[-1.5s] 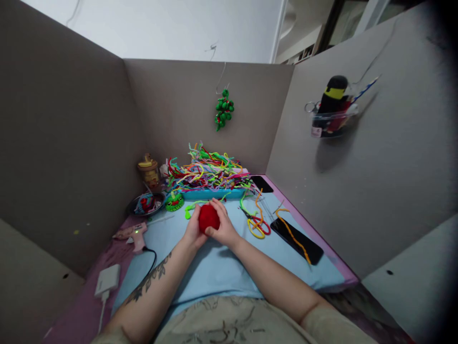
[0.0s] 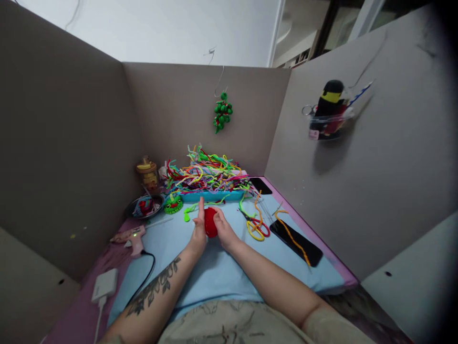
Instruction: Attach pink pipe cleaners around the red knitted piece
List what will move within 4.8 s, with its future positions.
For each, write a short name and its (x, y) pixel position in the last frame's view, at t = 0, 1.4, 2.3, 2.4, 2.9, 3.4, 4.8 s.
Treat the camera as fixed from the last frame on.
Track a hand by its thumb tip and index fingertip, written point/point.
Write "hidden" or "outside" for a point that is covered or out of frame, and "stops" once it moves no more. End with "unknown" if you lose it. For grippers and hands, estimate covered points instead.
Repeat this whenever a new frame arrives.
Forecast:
left hand: (194, 213)/(204, 201) (211, 210)/(206, 203) (213, 220)/(212, 216) (211, 222)/(209, 215) (217, 241)/(214, 209) (216, 241)/(213, 210) (212, 235)/(209, 208)
right hand: (217, 213)/(210, 209) (222, 208)/(218, 210) (223, 215)/(220, 211) (224, 216)/(221, 212) (222, 241)/(214, 215) (223, 241)/(217, 214) (218, 234)/(212, 214)

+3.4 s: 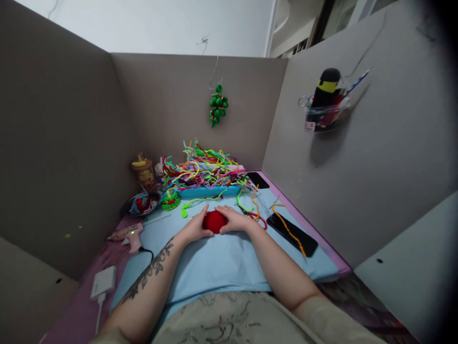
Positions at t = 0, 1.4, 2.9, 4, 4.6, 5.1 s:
left hand: (213, 235)/(210, 205) (210, 230)/(206, 204) (213, 234)/(208, 203) (212, 236)/(209, 208) (211, 236)/(208, 207) (209, 214)/(208, 200)
right hand: (221, 235)/(214, 209) (215, 229)/(209, 209) (217, 231)/(210, 208) (211, 233)/(204, 213) (210, 229)/(204, 212) (211, 214)/(205, 207)

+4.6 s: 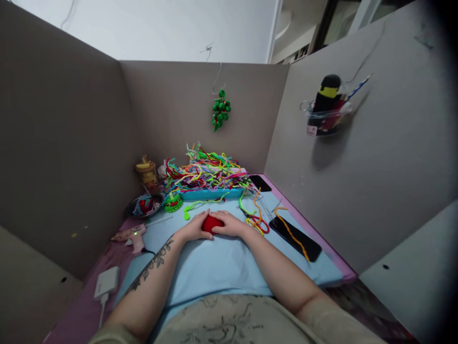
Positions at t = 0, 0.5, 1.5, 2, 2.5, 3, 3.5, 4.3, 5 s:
round green pipe cleaner ornament: (173, 203) (173, 203) (173, 203) (174, 196) (176, 197) (181, 203) (181, 197) (180, 203) (180, 204)
left hand: (213, 239)/(211, 210) (212, 217)/(210, 202) (205, 211)/(206, 204) (182, 203)/(184, 201) (179, 201)/(177, 195) (177, 202)/(174, 199) (175, 204)/(172, 200) (179, 204)/(175, 194) (175, 209)/(175, 201)
right hand: (212, 231)/(207, 215) (213, 217)/(207, 209) (218, 218)/(214, 210) (214, 227)/(210, 212) (212, 231)/(207, 216) (212, 231)/(207, 217) (212, 232)/(206, 217) (221, 208)/(221, 195) (218, 211)/(215, 202)

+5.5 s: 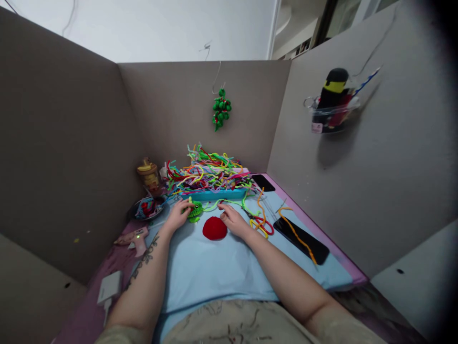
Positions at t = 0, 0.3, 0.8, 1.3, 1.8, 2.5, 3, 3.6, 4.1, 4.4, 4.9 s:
round green pipe cleaner ornament: (194, 211) (185, 207) stops
red pipe cleaner: hidden hidden hidden hidden hidden hidden hidden (175, 176) (197, 143) (191, 137) (195, 198)
left hand: (190, 209)/(194, 207) (180, 205)/(183, 200) (179, 208)/(180, 202) (200, 215)/(201, 207) (217, 242)/(219, 217) (222, 235)/(222, 214) (226, 238)/(224, 219) (220, 234)/(218, 211) (220, 234)/(218, 210) (218, 231)/(217, 211) (198, 205)/(198, 197)
right hand: (220, 214)/(217, 206) (220, 214)/(217, 206) (219, 217)/(215, 212) (215, 240)/(207, 220) (214, 240)/(209, 219) (221, 212)/(219, 201) (208, 171)/(204, 171) (177, 176)/(177, 177) (199, 126)/(195, 127) (194, 118)/(192, 119) (199, 190)/(204, 183)

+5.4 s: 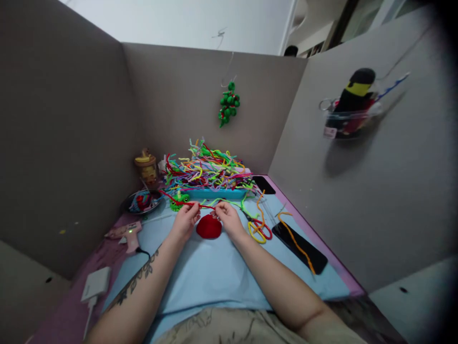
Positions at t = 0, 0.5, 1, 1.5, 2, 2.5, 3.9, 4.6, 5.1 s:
red pipe cleaner: (188, 204) (188, 204) (185, 208) (211, 203) (205, 206) stops
right hand: (216, 208)/(217, 209) (218, 209)/(217, 211) (217, 212)/(217, 214) (237, 205)/(235, 206) (231, 187)/(228, 190) (200, 173)/(198, 171) (208, 170)/(208, 170) (207, 189)/(202, 179) (194, 167)/(192, 163)

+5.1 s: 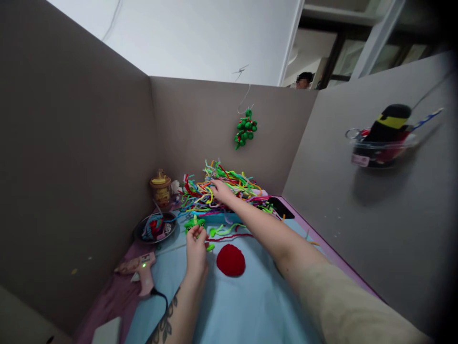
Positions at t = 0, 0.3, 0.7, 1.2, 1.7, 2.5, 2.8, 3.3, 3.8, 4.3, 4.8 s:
bunch of green and multicolored pipe cleaners: (225, 176) (225, 176) (225, 176) (225, 174) (228, 165) (219, 173) (212, 171) (223, 175) stops
right hand: (211, 188)/(208, 184) (196, 208)/(196, 201) (199, 214)/(198, 208) (229, 179)/(233, 168) (235, 178)/(235, 174) (227, 181)/(229, 176) (210, 177)/(206, 175) (166, 203)/(167, 197) (195, 224)/(190, 225) (217, 211)/(213, 209) (223, 177)/(223, 187)

